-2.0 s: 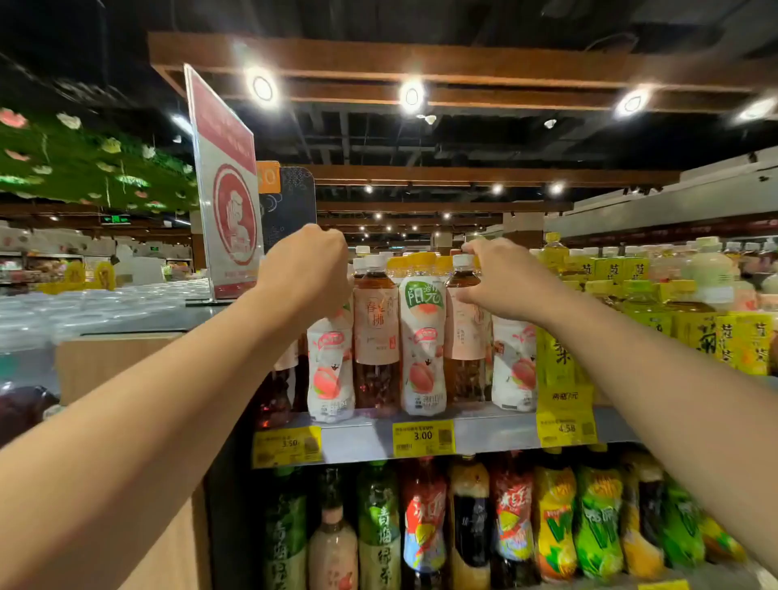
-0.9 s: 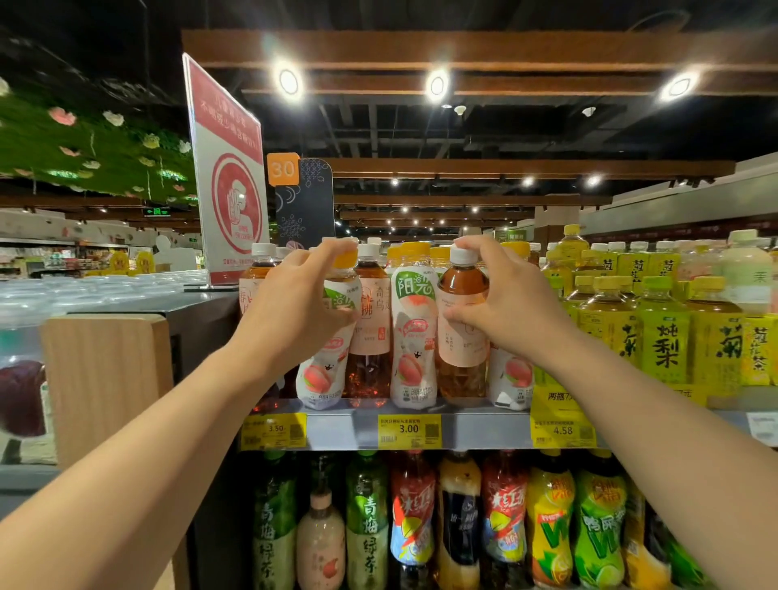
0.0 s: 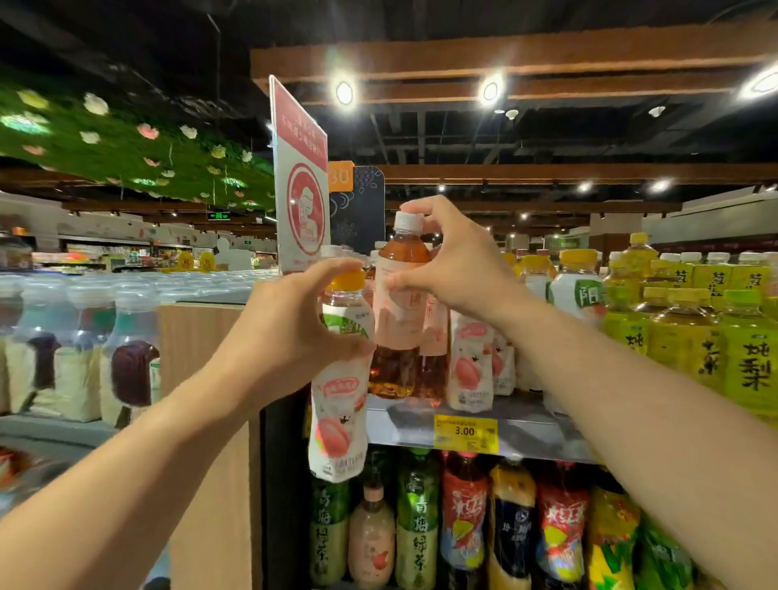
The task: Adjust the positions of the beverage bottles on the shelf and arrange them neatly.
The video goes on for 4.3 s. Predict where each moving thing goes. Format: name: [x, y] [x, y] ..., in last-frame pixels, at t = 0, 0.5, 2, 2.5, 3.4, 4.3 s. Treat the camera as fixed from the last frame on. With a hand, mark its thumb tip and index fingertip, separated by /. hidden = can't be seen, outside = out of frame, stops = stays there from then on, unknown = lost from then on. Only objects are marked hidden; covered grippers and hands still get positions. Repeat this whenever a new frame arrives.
white peach drink bottle with yellow cap: [342, 380] [325, 400] [532, 321] [538, 311] [533, 341] [536, 333]
oolong tea bottle with pink label: [400, 307] [373, 322] [427, 323] stops
left hand: [373, 346]/[365, 254] [358, 368]/[354, 276] [568, 282]/[540, 197] [570, 276]/[545, 207] [556, 294]/[534, 237] [748, 325]/[707, 275]
right hand: [386, 279]/[404, 207] [344, 298]/[363, 240] [591, 263]/[596, 241] [584, 289]/[588, 238] [618, 306]/[609, 257] outside

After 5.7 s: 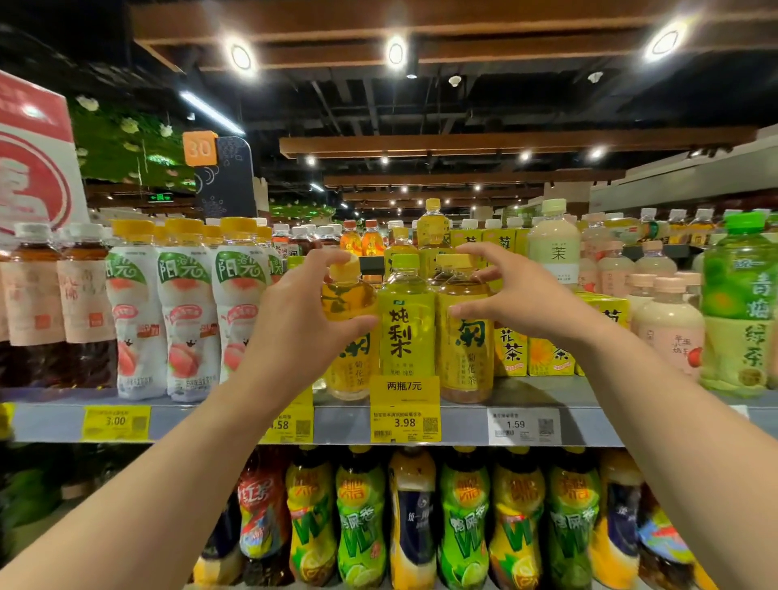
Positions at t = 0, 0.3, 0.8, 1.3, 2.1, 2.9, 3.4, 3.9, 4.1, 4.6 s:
yellow chrysanthemum tea bottle: [349, 331] [341, 298] [355, 343] [321, 331] [362, 287] [395, 323] [394, 339] stops
lime-green pear drink bottle: [406, 328] [406, 328] [406, 328] [401, 327] [448, 273] [437, 307] [340, 299] [341, 329] [344, 330] [345, 323]
left hand: [379, 319]/[349, 254] [377, 286]/[337, 214] [391, 318]/[356, 234] [355, 304]/[319, 226] [389, 262]/[354, 201] [410, 308]/[394, 238] [286, 296]/[279, 276] [269, 351]/[265, 333] [268, 363]/[264, 352] [267, 425]/[271, 409]
right hand: [447, 311]/[455, 242] [446, 309]/[454, 242] [404, 274]/[423, 221] [378, 328]/[390, 246] [445, 278]/[476, 171] [428, 306]/[446, 205] [315, 306]/[338, 216] [309, 328]/[330, 247] [312, 325]/[335, 246] [315, 344]/[335, 289]

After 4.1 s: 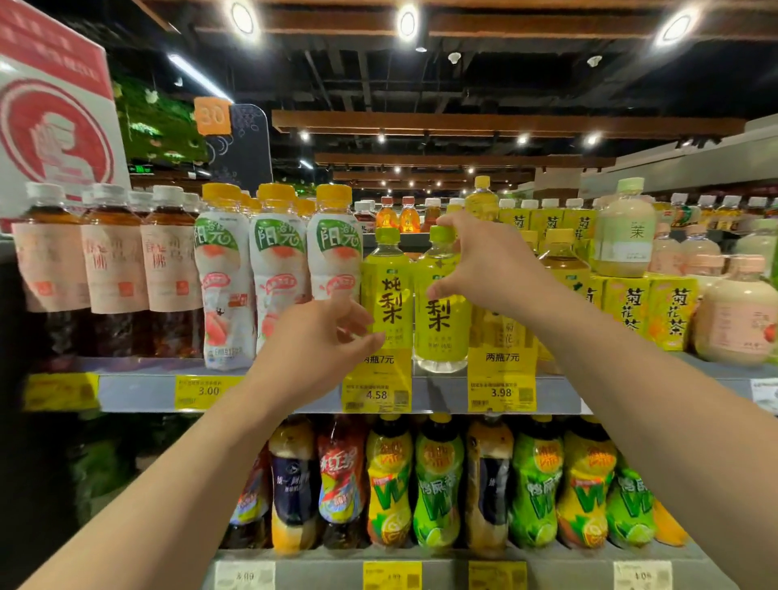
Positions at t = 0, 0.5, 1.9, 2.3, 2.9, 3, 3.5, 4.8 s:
small pink apple milk tea bottle: hidden [144, 504] [144, 504] [144, 489] [151, 502] [146, 508] [156, 507] [685, 441]
left hand: [383, 332]/[371, 322] [395, 392]/[388, 377] [156, 523]/[132, 480] [166, 497]/[154, 477] [158, 517]/[152, 472] [153, 516]/[144, 472] [174, 535]/[162, 457] [742, 465]/[706, 363]
right hand: [421, 296]/[437, 217] [433, 314]/[448, 259] [260, 565]/[267, 528] [230, 566]/[246, 529] [242, 546]/[266, 502] [244, 544]/[269, 501] [317, 520]/[342, 486] [748, 490]/[755, 456]

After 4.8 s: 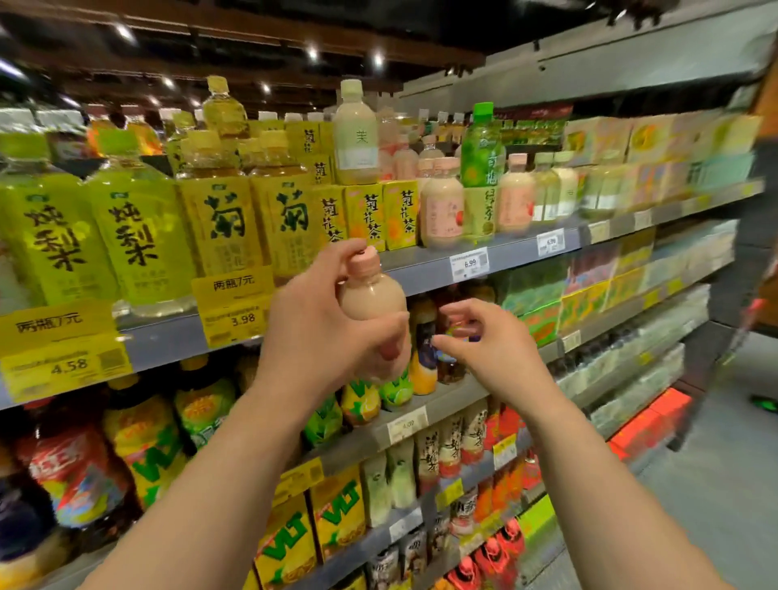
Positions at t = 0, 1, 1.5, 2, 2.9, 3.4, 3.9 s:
small pink apple milk tea bottle: [373, 316] [495, 181] [506, 174] [497, 201] [504, 200] stops
green plum tea bottle with green cap: [481, 173] [511, 170] [587, 148] [658, 197] [634, 266] [615, 292] [635, 288]
iced tea bottle with red cap: [452, 353] [452, 353] [452, 353] [452, 353] [452, 353] [452, 353] [459, 329]
left hand: [406, 323]/[376, 246] [523, 168]/[498, 117] [540, 161]/[508, 114] [526, 192]/[496, 151] [507, 267]/[485, 253] [478, 310]/[446, 302] [491, 327]/[462, 300]
right hand: [433, 339]/[439, 313] [486, 152]/[484, 98] [577, 131]/[588, 72] [604, 200]/[595, 145] [545, 306]/[546, 256] [534, 339]/[531, 290] [547, 337]/[548, 287]

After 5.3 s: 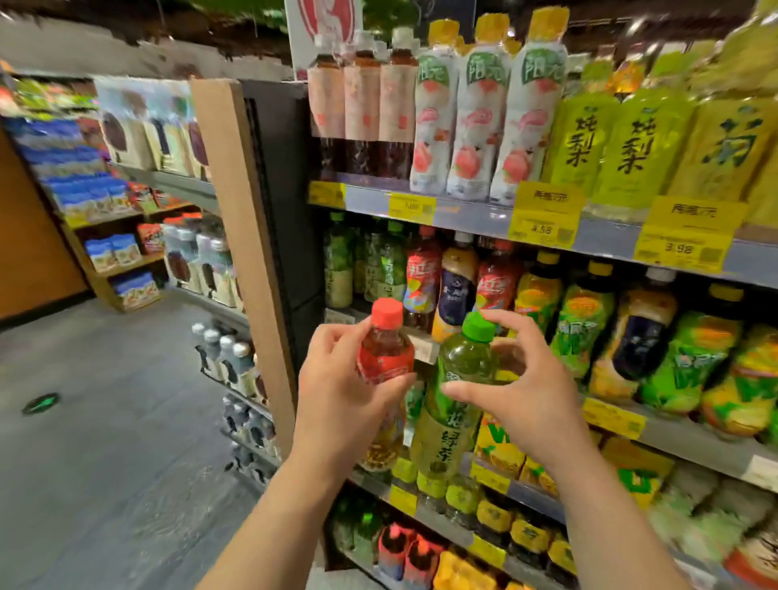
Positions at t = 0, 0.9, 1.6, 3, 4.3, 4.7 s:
green plum tea bottle with green cap: [455, 399] [359, 268] [360, 253] [362, 261] stops
iced tea bottle with red cap: [384, 387] [309, 264] [310, 266] [357, 282] [455, 288] [454, 284]
milk tea bottle with navy label and white cap: [455, 290] [455, 290] [455, 290] [442, 289] [516, 332] [577, 339]
left hand: [406, 373]/[377, 315] [326, 264]/[309, 228] [326, 270]/[316, 231] [372, 277]/[371, 239] [463, 291]/[451, 252] [465, 274]/[440, 264]
right hand: [433, 386]/[473, 313] [349, 274]/[357, 231] [363, 248]/[362, 215] [428, 273]/[458, 243] [504, 315]/[550, 266] [567, 323]/[626, 275]

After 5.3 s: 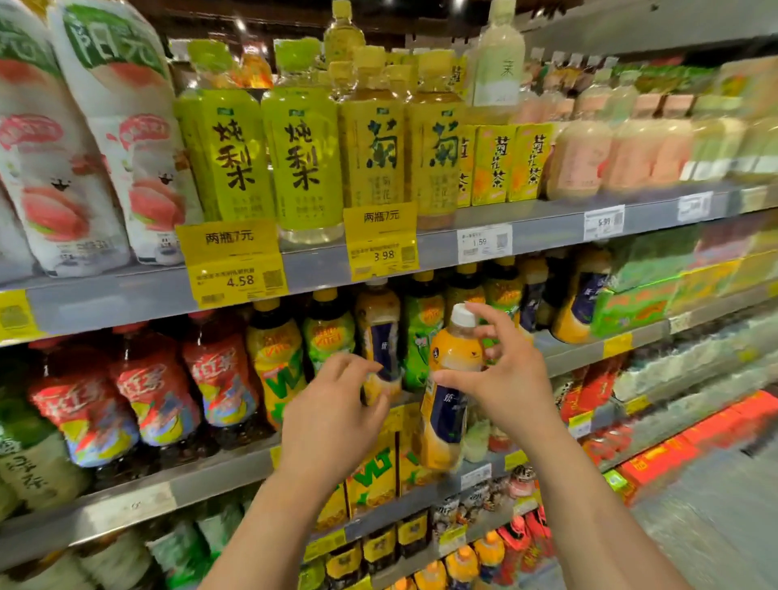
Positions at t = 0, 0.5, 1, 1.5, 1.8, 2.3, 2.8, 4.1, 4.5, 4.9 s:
milk tea bottle with navy label and white cap: [451, 389] [576, 342] [607, 291] [594, 290] [572, 297] [569, 293] [572, 283] hidden hidden hidden
milk tea bottle with navy label and white cap: [379, 341] [379, 341] [379, 341] [379, 341] [379, 341] [379, 341] [383, 332] [494, 327] [539, 316] [511, 310]
green lemon tea bottle with yellow cap: [503, 298] [503, 298] [503, 298] [503, 298] [503, 298] [503, 298] [496, 319] [561, 308] [604, 303] [606, 300]
left hand: [387, 389]/[376, 367] [506, 346]/[498, 329] [532, 342]/[521, 326] [535, 340]/[522, 329] [512, 344]/[497, 334] [463, 352]/[451, 339] [411, 341]/[383, 316] [531, 345]/[519, 275] [555, 330]/[571, 272] [534, 315]/[519, 260]
right hand: [430, 375]/[463, 307] [560, 332]/[616, 278] [589, 287]/[631, 245] [568, 286]/[595, 246] [558, 279]/[581, 264] [555, 277]/[568, 260] [490, 301]/[512, 284] [562, 312]/[586, 248] [603, 311]/[630, 248] [601, 308]/[630, 249]

